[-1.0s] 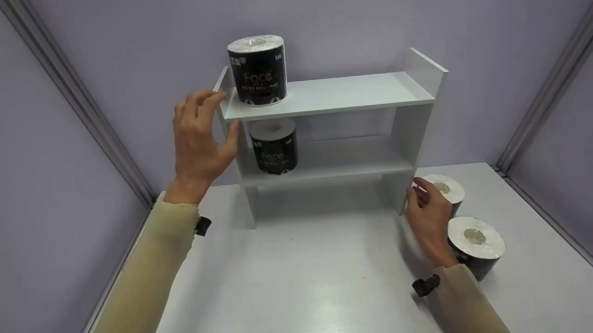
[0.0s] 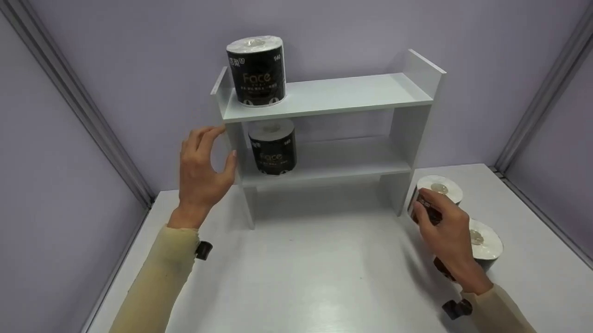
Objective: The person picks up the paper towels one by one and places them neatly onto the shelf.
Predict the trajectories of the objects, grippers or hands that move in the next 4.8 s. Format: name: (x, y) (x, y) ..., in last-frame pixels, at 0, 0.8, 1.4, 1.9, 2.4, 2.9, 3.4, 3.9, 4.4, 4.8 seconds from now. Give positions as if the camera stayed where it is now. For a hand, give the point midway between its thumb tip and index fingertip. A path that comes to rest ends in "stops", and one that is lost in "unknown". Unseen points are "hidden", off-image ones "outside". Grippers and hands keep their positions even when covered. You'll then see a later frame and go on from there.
left hand: (232, 139) (237, 161) (241, 173) (244, 179) (246, 189) (249, 198) stops
right hand: (417, 196) (430, 210) (441, 216) (453, 224) (458, 229) (460, 235) (461, 238) (462, 243) (461, 246) (462, 248)

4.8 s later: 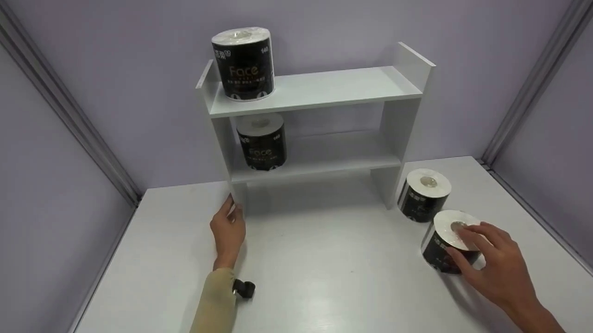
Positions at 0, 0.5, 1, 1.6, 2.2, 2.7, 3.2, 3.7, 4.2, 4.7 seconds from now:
paper roll in black wrapper: (452, 241) (452, 241) (452, 241) (452, 240) (453, 235) (451, 232) (448, 229) (441, 222) (436, 218) (430, 213)
right hand: (451, 240) (449, 240) (449, 241) (450, 240) (450, 237) (447, 235) (445, 230) (438, 225) (434, 219) (427, 213)

